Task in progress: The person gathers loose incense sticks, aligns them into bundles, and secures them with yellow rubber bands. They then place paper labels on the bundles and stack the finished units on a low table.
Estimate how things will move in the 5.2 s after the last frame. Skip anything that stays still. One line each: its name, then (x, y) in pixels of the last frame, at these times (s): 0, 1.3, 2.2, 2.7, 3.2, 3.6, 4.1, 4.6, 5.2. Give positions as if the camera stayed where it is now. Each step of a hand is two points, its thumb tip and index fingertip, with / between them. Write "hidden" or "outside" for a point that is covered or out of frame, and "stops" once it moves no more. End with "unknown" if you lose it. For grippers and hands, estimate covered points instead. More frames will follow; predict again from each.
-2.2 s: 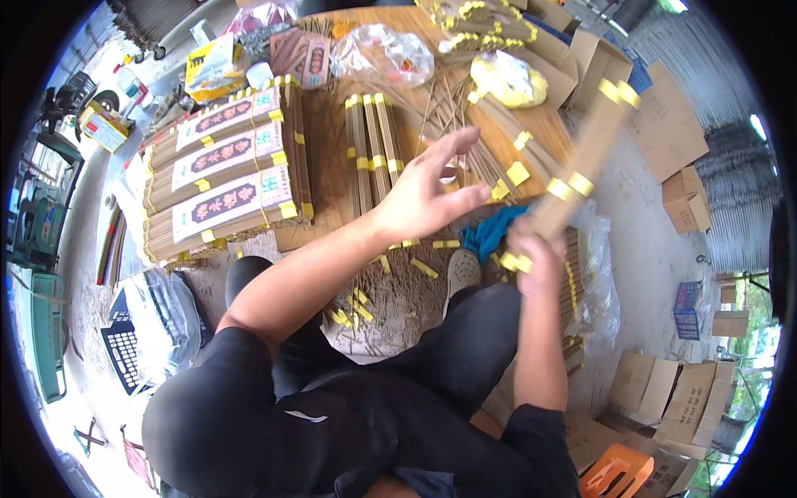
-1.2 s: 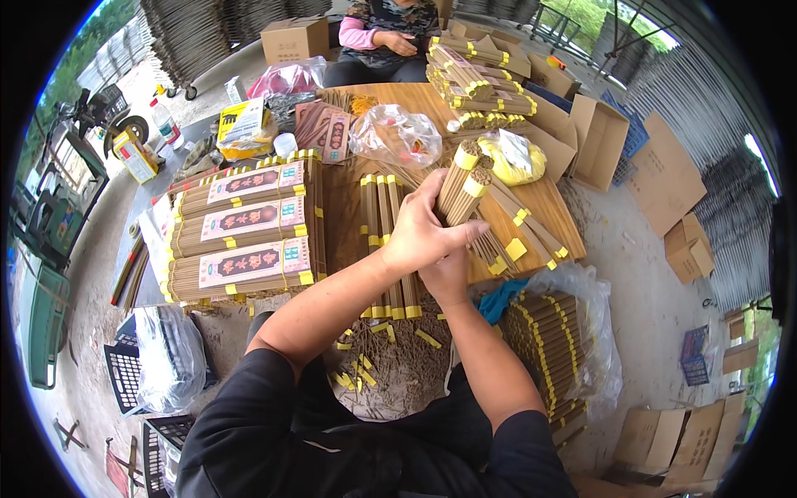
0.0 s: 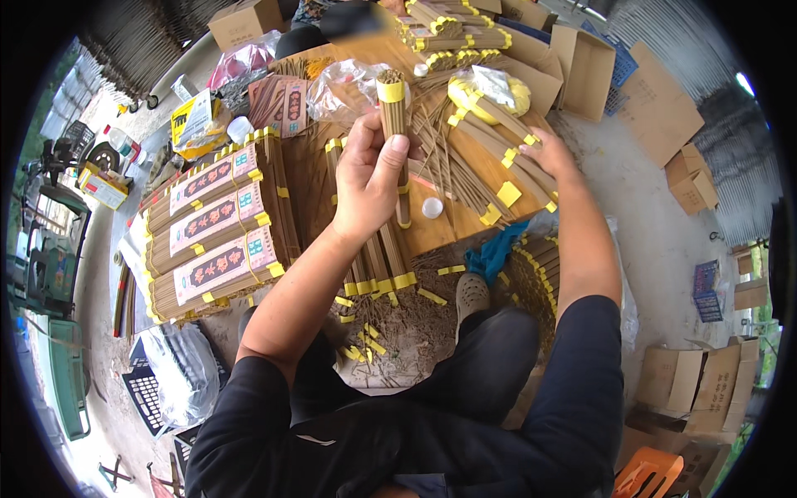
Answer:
large bundle of yellow-banded incense sticks: (377, 247) (377, 247) (366, 211) (377, 215) (353, 160) (361, 171) (365, 165) stops
small bunch of yellow-banded incense sticks: (395, 137) (433, 156) hidden hidden hidden hidden hidden hidden hidden
left hand: (402, 137)/(407, 121) (423, 164)/(425, 139) (363, 198)/(333, 191) (371, 182)/(353, 189) (371, 180)/(333, 136) (391, 216)/(338, 145) (406, 203)/(338, 122) (397, 191)/(343, 120) (400, 204)/(359, 123)
right hand: (522, 149)/(534, 129) (402, 199)/(416, 166) (380, 207)/(408, 198) (379, 181)/(405, 190) (378, 163)/(390, 137) (375, 187)/(391, 130) (379, 162)/(387, 109) (362, 171)/(377, 113) (383, 178)/(376, 119)

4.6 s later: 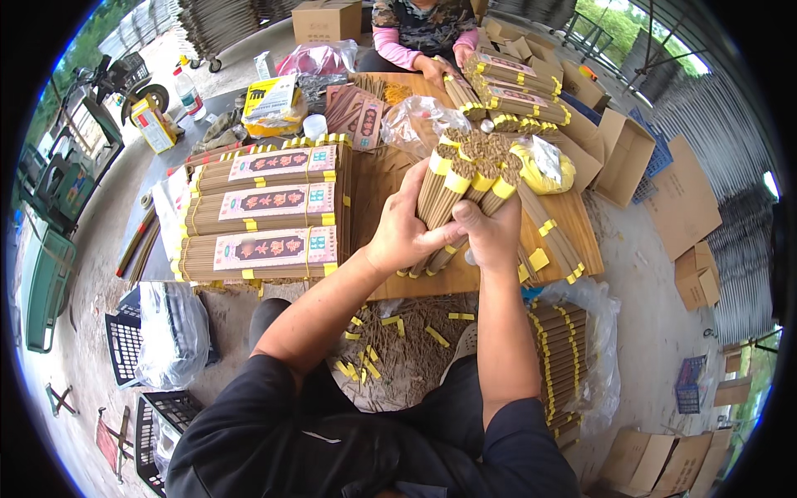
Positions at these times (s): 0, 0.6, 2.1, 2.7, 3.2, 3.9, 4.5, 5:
large bundle of yellow-banded incense sticks: (458, 203) (463, 204) (462, 207) (462, 213) (461, 210) (413, 305) (404, 297) (391, 294)
left hand: (465, 232)/(432, 156) (466, 244)/(446, 164) (473, 252)/(462, 188) (467, 263)/(461, 194) (463, 262)/(460, 202) (409, 277)/(437, 276) (393, 268)/(437, 267) (383, 269)/(429, 259)
right hand: (457, 209)/(469, 162) (474, 220)/(466, 167) (467, 224)/(470, 179) (458, 235)/(462, 183) (443, 231)/(457, 183) (398, 234)/(435, 218) (469, 144)/(479, 147) (474, 141)/(474, 142)

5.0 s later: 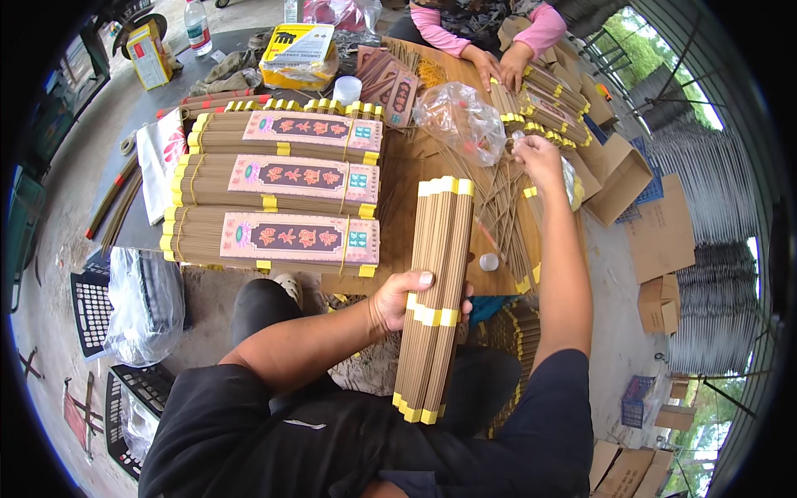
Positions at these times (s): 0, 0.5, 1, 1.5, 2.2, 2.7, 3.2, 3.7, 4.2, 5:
large bundle of yellow-banded incense sticks: (433, 305) (434, 326) (430, 331) (422, 339) (434, 354) (440, 327) (445, 324) (439, 331) (439, 333) (442, 267)
yellow rubber band: (514, 149) (486, 256) (485, 256) (516, 293) (495, 247) hidden hidden hidden hidden hidden
left hand: (428, 278)/(470, 271) (428, 299)/(471, 290) (423, 302)/(467, 295) (417, 316)/(464, 312) (433, 343)/(477, 331) (447, 296)/(474, 302) (473, 311)/(473, 294) (466, 325)/(466, 290) (465, 330)/(464, 297) (450, 308)/(443, 296)
right hand: (517, 150)/(517, 151) (488, 260)/(487, 261) (486, 265)/(486, 264) (535, 299)/(534, 302) (487, 248)/(480, 215) (531, 218)/(525, 213) (461, 261)/(459, 250) (465, 269)/(468, 247) (470, 255)/(475, 237) (456, 206)/(452, 208)

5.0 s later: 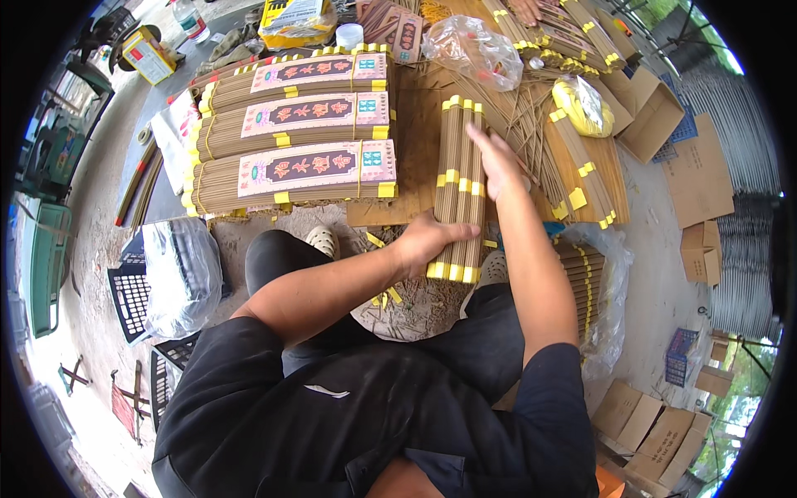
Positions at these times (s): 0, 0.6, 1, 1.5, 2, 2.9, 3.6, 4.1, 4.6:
large bundle of yellow-banded incense sticks: (460, 189) (459, 177) (456, 178) (458, 170) stops
pink printed paper label: (407, 37) (407, 37) (407, 37) (407, 37) (411, 34) (409, 28) (439, 8) (514, 101) (467, 180)
left hand: (472, 228)/(466, 220) (456, 221)/(434, 191) (459, 232)/(431, 202) (465, 231)/(428, 204) (462, 236)/(442, 214) (464, 235)/(452, 214) (457, 218)/(442, 196) (456, 201)/(431, 163) (457, 224)/(446, 229)
right hand: (465, 127)/(464, 133) (473, 198)/(462, 201) (471, 222)/(474, 222) (487, 153)/(491, 154) (401, 47)/(422, 42) (406, 40)/(423, 35) (454, 7)/(459, 8) (541, 96)/(531, 90) (479, 165)/(479, 165)

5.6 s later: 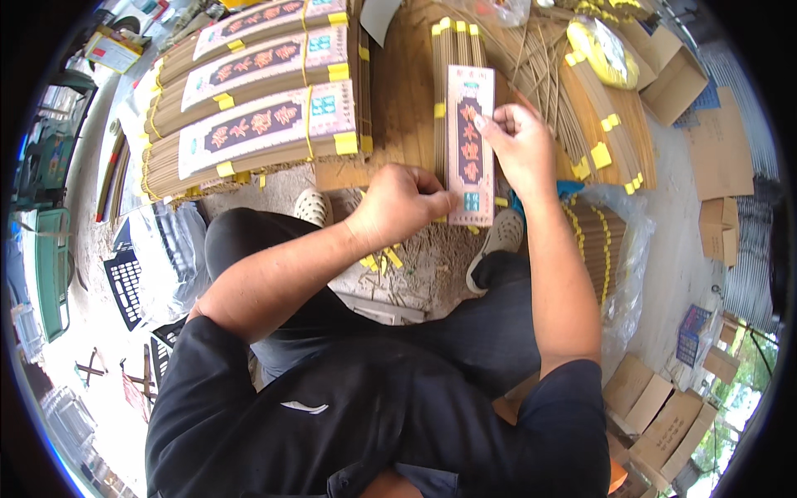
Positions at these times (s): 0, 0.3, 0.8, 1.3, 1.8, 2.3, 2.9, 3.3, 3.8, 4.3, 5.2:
yellow rubber band: hidden hidden hidden hidden (547, 13) (485, 246) (464, 258) (455, 214) (473, 180) (471, 173) (470, 181)
left hand: (455, 202)/(436, 208) (454, 201)/(437, 209) (452, 179)/(439, 199) (467, 162)/(458, 194) (465, 149)/(462, 181) (488, 269)/(482, 247) (449, 274)/(435, 281) (415, 224)/(407, 233) (440, 184)/(427, 189) (434, 184)/(431, 167) (446, 225)/(447, 184)
right hand: (480, 122)/(487, 124) (479, 122)/(489, 121) (514, 92)/(516, 101) (494, 18)/(496, 17) (539, 9)/(541, 8) (514, 235)/(521, 226) (552, 245)/(516, 235) (538, 196)/(495, 192) (513, 168)/(486, 170) (507, 182)/(500, 175) (482, 221)/(498, 185)

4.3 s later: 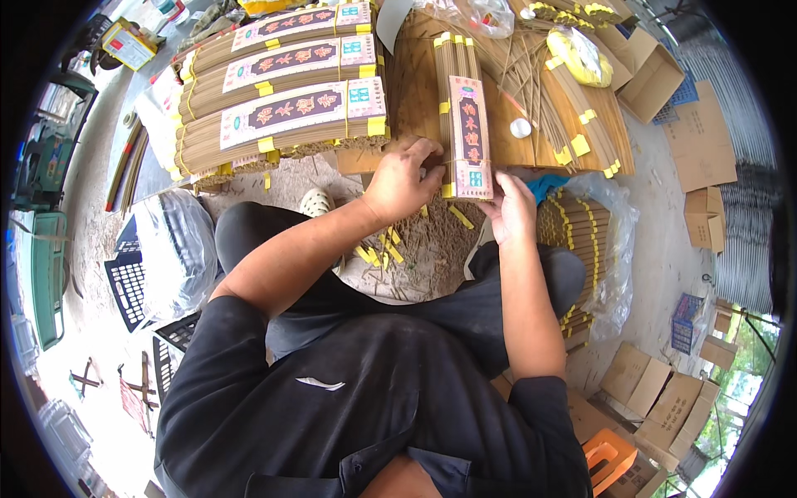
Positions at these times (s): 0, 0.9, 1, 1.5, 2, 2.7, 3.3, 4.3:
large bundle of yellow-banded incense sticks: (464, 115) (465, 114) (463, 113) (465, 113) (468, 114) (457, 110) (485, 99) outside
pink printed paper label: (471, 136) (472, 136) (471, 136) (471, 137) (475, 136) (461, 133) (503, 131) outside
yellow rubber band: (471, 162) (471, 167) (469, 166) (471, 168) (478, 170) (468, 166) (503, 171) outside
left hand: (441, 169)/(438, 155) (452, 204)/(453, 168) (451, 205)/(452, 169) (453, 204)/(448, 164) (469, 143)/(446, 106) (467, 124)/(453, 116) (488, 131)/(450, 83) outside
right hand: (502, 170)/(495, 165) (483, 200)/(494, 172) (483, 201)/(495, 173) (476, 206)/(493, 169) (495, 111)/(505, 108) (477, 101)/(467, 114) (514, 94)/(488, 85) outside

